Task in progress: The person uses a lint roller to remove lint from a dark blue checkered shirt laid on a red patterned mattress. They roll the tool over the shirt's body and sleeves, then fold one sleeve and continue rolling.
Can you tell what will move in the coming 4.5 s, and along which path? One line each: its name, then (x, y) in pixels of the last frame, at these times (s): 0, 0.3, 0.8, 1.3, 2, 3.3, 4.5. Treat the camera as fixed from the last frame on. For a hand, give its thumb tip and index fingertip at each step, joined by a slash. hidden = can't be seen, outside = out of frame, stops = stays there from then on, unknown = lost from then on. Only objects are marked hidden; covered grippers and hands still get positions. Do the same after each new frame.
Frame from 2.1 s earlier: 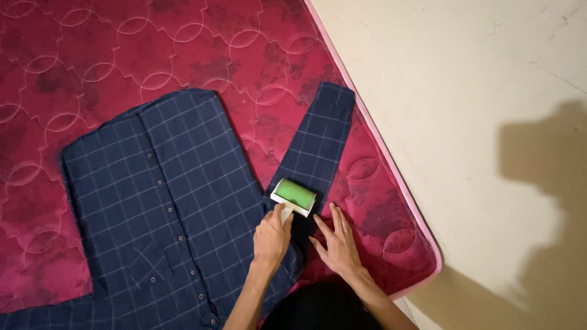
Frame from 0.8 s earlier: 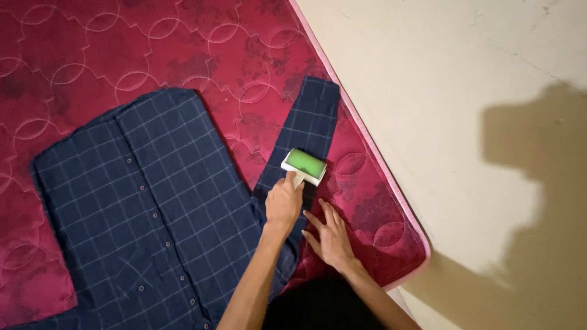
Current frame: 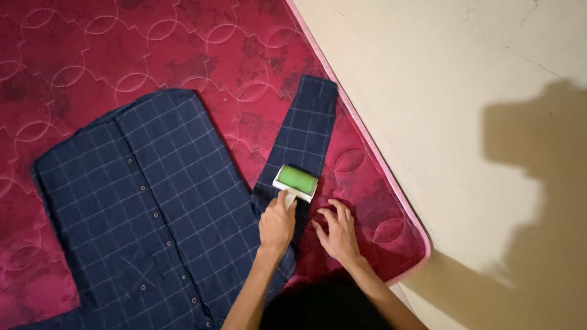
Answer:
green and white lint roller: (295, 185) (295, 189) (291, 214) (306, 183) (300, 182) (314, 152) (320, 125)
left hand: (294, 203)/(285, 192) (293, 208)/(285, 197) (288, 233)/(281, 221) (305, 202)/(296, 190) (300, 200)/(292, 190) (312, 170)/(305, 158) (318, 143)/(310, 131)
right hand: (315, 224)/(320, 210) (315, 224)/(320, 211) (316, 222)/(321, 208) (318, 223)/(322, 209) (326, 209)/(329, 199) (328, 197)/(335, 192) (331, 181)/(342, 169)

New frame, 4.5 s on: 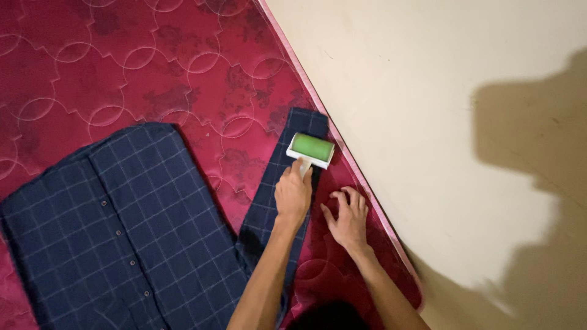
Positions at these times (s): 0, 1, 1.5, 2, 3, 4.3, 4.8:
green and white lint roller: (310, 152) (315, 125) (319, 127) (309, 141) (191, 200) (187, 204) (187, 204)
dark blue checkered shirt: (137, 255) (137, 255) (137, 255) (137, 255) (137, 255) (128, 286) (130, 283)
left hand: (309, 170)/(300, 158) (316, 142)/(310, 133) (318, 142)/(312, 135) (308, 157)/(303, 149) (206, 215)/(188, 208) (294, 197)/(289, 190) (302, 196)/(297, 191)
right hand: (323, 207)/(333, 195) (325, 206)/(335, 195) (328, 207)/(338, 197) (327, 208)/(338, 197) (316, 206)/(322, 203) (347, 206)/(348, 209) (344, 223)/(346, 223)

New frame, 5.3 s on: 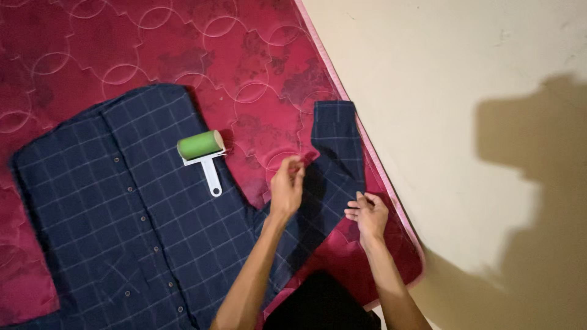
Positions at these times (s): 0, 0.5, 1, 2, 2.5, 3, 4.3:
green and white lint roller: (204, 154) (204, 154) (204, 154) (204, 154) (204, 154) (202, 151) (315, 228)
left hand: (301, 170)/(297, 160) (292, 214)/(293, 203) (310, 223)/(298, 198) (321, 235)/(303, 200) (285, 201)/(267, 181) (222, 168)/(198, 161) (310, 253)/(310, 241)
right hand: (360, 193)/(360, 193) (346, 142)/(350, 136) (341, 136)/(357, 129) (369, 165)/(369, 156) (366, 161)/(376, 150) (346, 192)/(353, 185) (316, 247)/(313, 241)

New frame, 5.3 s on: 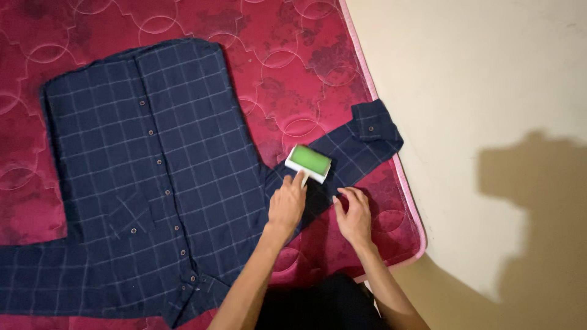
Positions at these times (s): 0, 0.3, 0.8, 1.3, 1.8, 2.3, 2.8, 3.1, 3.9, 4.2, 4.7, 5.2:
green and white lint roller: (308, 166) (314, 151) (320, 153) (316, 160) (317, 154) (303, 188) (281, 195) (291, 168) (296, 153) (291, 172) (280, 209) (287, 182)
left hand: (305, 187)/(301, 172) (310, 172)/(306, 156) (315, 174)/(312, 158) (311, 182)/(308, 165) (314, 175)/(310, 158) (298, 211)/(294, 193) (279, 217)/(274, 201) (291, 188)/(285, 174) (296, 174)/(290, 160) (292, 195)/(285, 178) (278, 235)/(272, 216) (288, 205)/(282, 189)

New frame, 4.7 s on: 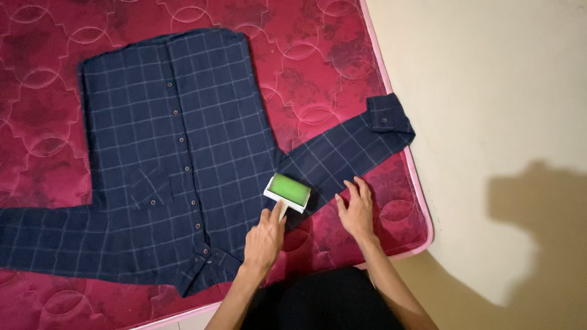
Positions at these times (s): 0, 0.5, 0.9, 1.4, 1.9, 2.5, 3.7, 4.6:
green and white lint roller: (287, 194) (296, 169) (286, 202) (291, 179) (292, 170) (289, 200) (289, 212) (311, 187)
left hand: (284, 219)/(279, 201) (295, 193)/(291, 177) (283, 230)/(278, 210) (288, 205)/(284, 188) (288, 194)/(285, 177) (277, 222)/(279, 203) (277, 232)/(281, 214) (299, 206)/(302, 189)
right hand: (338, 196)/(347, 181) (336, 200)/(345, 183) (337, 200)/(347, 182) (339, 195)/(345, 183) (341, 197)/(345, 186) (338, 197)/(345, 185) (336, 197)/(345, 185) (358, 161)/(364, 146)

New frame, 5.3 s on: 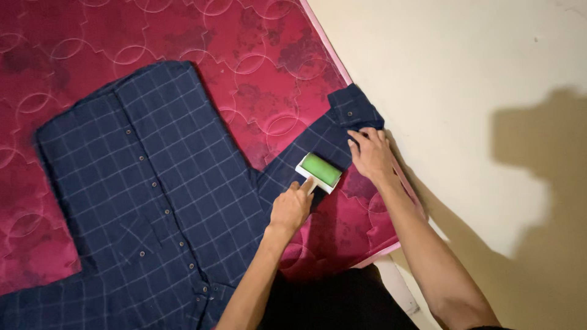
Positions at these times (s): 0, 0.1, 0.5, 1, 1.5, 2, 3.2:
green and white lint roller: (318, 174) (318, 176) (327, 165) (318, 182) (342, 155) (299, 201) (307, 154)
left hand: (311, 196)/(311, 177) (311, 198)/(310, 179) (318, 189)/(318, 170) (311, 201)/(310, 184) (336, 175)/(335, 159) (290, 224)/(290, 206) (302, 175)/(301, 158)

